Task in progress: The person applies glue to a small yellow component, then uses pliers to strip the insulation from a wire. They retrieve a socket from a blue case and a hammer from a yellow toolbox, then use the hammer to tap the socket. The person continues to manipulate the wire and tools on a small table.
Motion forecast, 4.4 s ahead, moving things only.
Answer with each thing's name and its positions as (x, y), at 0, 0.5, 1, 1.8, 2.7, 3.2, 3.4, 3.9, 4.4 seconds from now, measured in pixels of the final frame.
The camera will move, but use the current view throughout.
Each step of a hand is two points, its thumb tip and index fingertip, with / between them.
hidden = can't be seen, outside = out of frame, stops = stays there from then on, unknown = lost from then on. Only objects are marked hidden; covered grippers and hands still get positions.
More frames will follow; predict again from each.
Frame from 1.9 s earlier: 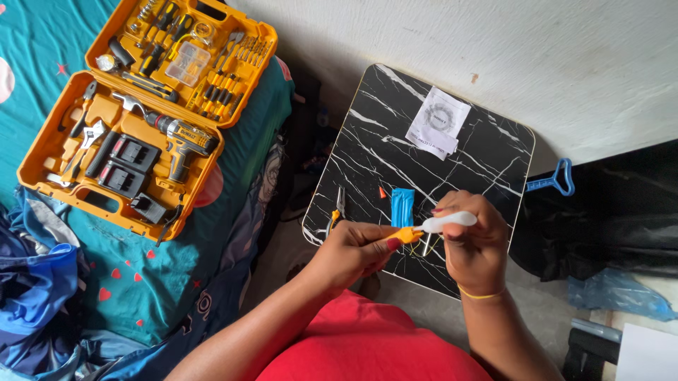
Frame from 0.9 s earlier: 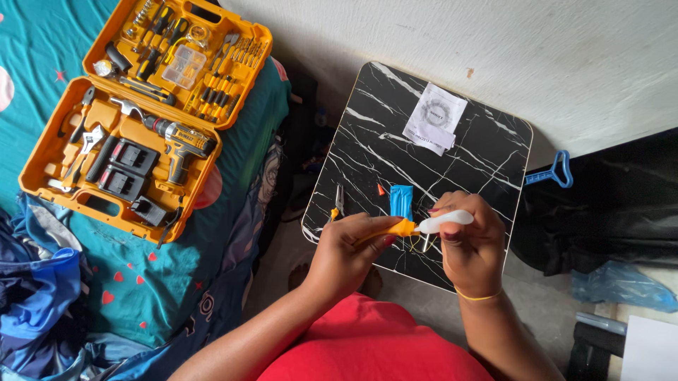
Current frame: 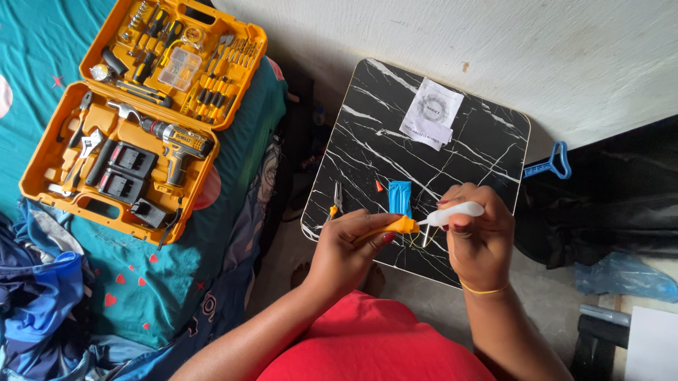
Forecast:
small white glue bottle: (453, 214) (447, 219) (442, 222) (444, 219) (448, 200) (397, 238) stops
yellow pliers handle grip: (394, 226) (394, 226) (392, 225) (394, 226) (388, 227) (337, 225) (340, 229) (354, 227) (370, 235)
left hand: (392, 237)/(399, 216) (392, 239)/(398, 214) (391, 235)/(397, 215) (394, 234)/(400, 219) (384, 233)/(396, 230) (339, 228)/(343, 236) (338, 233)/(344, 242) (352, 231)/(358, 234) (329, 192)/(326, 195)
right hand: (456, 224)/(452, 212) (441, 230)/(442, 217) (430, 234)/(434, 217) (434, 228)/(440, 218) (471, 195)/(446, 203) (400, 231)/(395, 234) (403, 232)/(395, 241) (353, 243)/(347, 241) (368, 246)/(363, 245)

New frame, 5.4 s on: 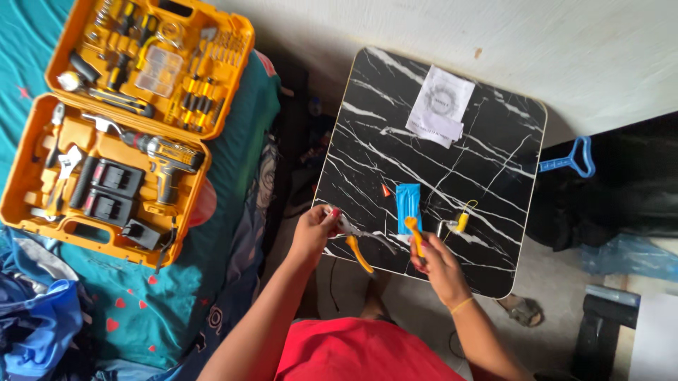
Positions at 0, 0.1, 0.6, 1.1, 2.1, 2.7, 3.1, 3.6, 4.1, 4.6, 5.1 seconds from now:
yellow pliers handle grip: (415, 235) (424, 241) (420, 276) (413, 287) (416, 314) (422, 319) (419, 320) (432, 307) (433, 332) (428, 294) (430, 307)
yellow-handled needle-nose pliers: (349, 231) (347, 236) (336, 260) (344, 268) (397, 300) (401, 300) (398, 300) (411, 290) (424, 300) (453, 279) (456, 295)
left hand: (337, 210)/(338, 215) (331, 216)/(332, 221) (312, 243)/(315, 243) (324, 248)/(324, 248) (400, 287)/(402, 285) (401, 270)/(399, 272) (400, 271)/(399, 276) (418, 267)/(419, 270) (436, 280)/(441, 258) (418, 297)/(429, 301) (418, 307)/(428, 313)
right hand: (424, 243)/(411, 244) (435, 247)/(419, 253) (437, 286)/(421, 294) (429, 297)/(416, 302) (420, 321)/(413, 325) (424, 326)/(424, 296) (421, 329)/(421, 296) (445, 304)/(418, 296) (446, 310)/(422, 306) (481, 293)/(444, 260) (475, 275)/(450, 279)

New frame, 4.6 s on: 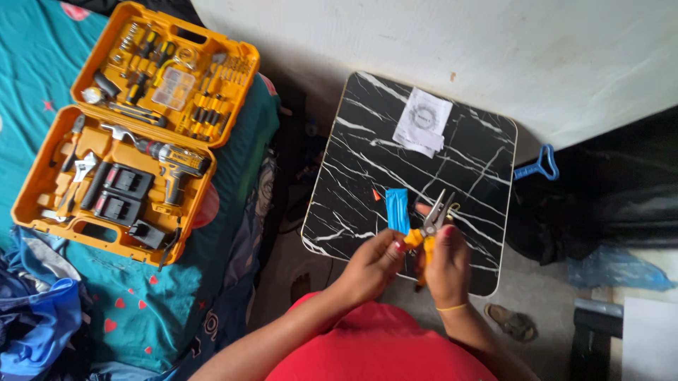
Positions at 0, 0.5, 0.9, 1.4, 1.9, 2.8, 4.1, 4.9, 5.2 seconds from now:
yellow pliers handle grip: (409, 242) (410, 248) (412, 248) (396, 235) (400, 234) (406, 238) (407, 248) (388, 247) (388, 252)
yellow-handled needle-nose pliers: (429, 228) (431, 239) (433, 238) (412, 220) (383, 214) (390, 222) (395, 232) (379, 231) (379, 239)
left hand: (400, 243)/(410, 250) (400, 246)/(409, 257) (402, 246)/(412, 258) (386, 232)/(402, 245) (365, 178)/(383, 188) (383, 193)/(388, 199) (394, 199)/(394, 207) (372, 205)/(382, 210) (361, 239)/(370, 252)
right hand: (448, 227)/(421, 212) (444, 216)/(426, 225) (448, 215)/(428, 221) (431, 215)/(405, 205) (406, 243)/(397, 253) (408, 245)/(406, 217) (411, 239)/(403, 250) (390, 243)/(384, 248) (394, 244)/(386, 257)

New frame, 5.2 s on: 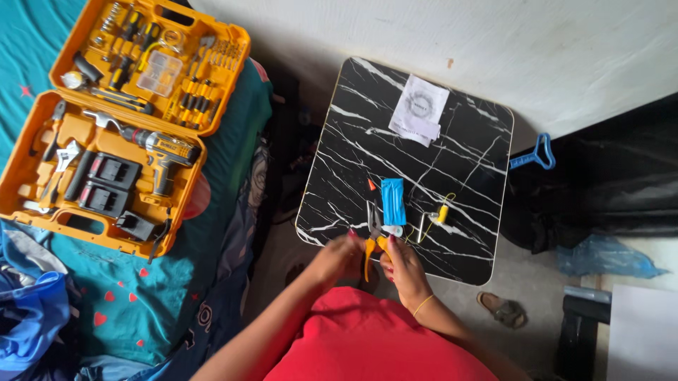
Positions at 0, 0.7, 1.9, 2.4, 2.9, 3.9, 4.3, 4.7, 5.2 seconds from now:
yellow pliers handle grip: (385, 247) (333, 232) (365, 225) (375, 215) (371, 217) (379, 218) (390, 217) (397, 189) (385, 197)
yellow-handled needle-nose pliers: (375, 233) (340, 217) (372, 211) (382, 200) (381, 203) (394, 208) (403, 206) (426, 183) (415, 193)
blue folded face mask: (393, 201) (393, 201) (392, 222) (429, 208) (420, 194) (429, 193) stops
left hand: (357, 234)/(366, 247) (336, 234)/(338, 239) (367, 230)/(368, 229) (374, 220)/(376, 224) (367, 222)/(375, 227) (379, 226)/(377, 224) (389, 224)/(385, 224) (395, 217)/(399, 220) (413, 222)/(399, 226)
right hand: (391, 238)/(382, 252) (406, 213)/(419, 208) (379, 216)/(391, 217) (432, 194)/(429, 194) (425, 188)/(436, 198) (393, 174)/(398, 199) (399, 170)/(404, 192) (448, 148)/(439, 174) (437, 160)/(424, 184)

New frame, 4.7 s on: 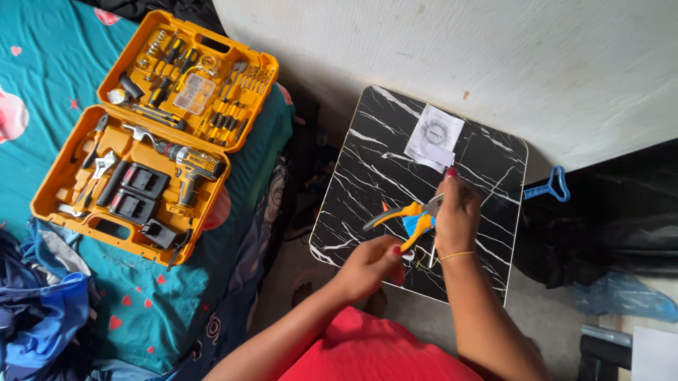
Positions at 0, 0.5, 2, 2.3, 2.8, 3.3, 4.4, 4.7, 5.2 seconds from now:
yellow pliers handle grip: (398, 214) (386, 221) (384, 223) (385, 224) (385, 230) (392, 226) (409, 243) (418, 242) (408, 239)
yellow-handled needle-nose pliers: (428, 210) (416, 218) (396, 206) (398, 206) (393, 210) (401, 207) (394, 230) (406, 224) (392, 218)
left hand: (396, 242)/(401, 246) (413, 248)/(399, 251) (390, 227)/(395, 226) (388, 229)/(392, 228) (391, 234)/(394, 229) (402, 239)/(404, 221) (386, 188)/(412, 207) (385, 193)/(416, 195) (380, 193)/(403, 197)
right hand: (450, 175)/(441, 201) (438, 186)/(426, 210) (413, 227)/(401, 245) (414, 229)/(400, 246) (409, 231)/(394, 237) (415, 238)/(403, 226) (409, 253)/(413, 243) (424, 245)/(413, 240) (419, 239)/(404, 229)

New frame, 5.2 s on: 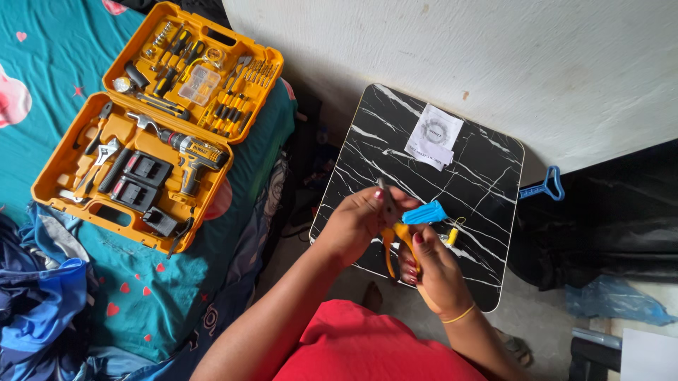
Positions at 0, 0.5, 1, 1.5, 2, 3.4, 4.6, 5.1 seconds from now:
yellow pliers handle grip: (406, 236) (402, 233) (396, 221) (404, 228) (417, 240) (413, 229) (400, 240) (427, 232)
yellow-handled needle-nose pliers: (391, 215) (389, 214) (405, 199) (423, 217) (440, 234) (444, 226) (417, 232) (444, 222)
left hand: (379, 189)/(402, 195) (383, 189)/(400, 198) (401, 231)/(405, 222) (403, 234)/(411, 225) (408, 247)/(407, 249) (425, 287)/(410, 265) (404, 249)/(390, 245) (422, 237)/(427, 251)
right hand: (417, 237)/(401, 227) (407, 238)/(395, 235) (430, 221)/(410, 228) (438, 219)/(414, 222) (454, 204)/(438, 222) (470, 201)/(444, 218) (426, 200)/(401, 220) (453, 196)/(426, 215)

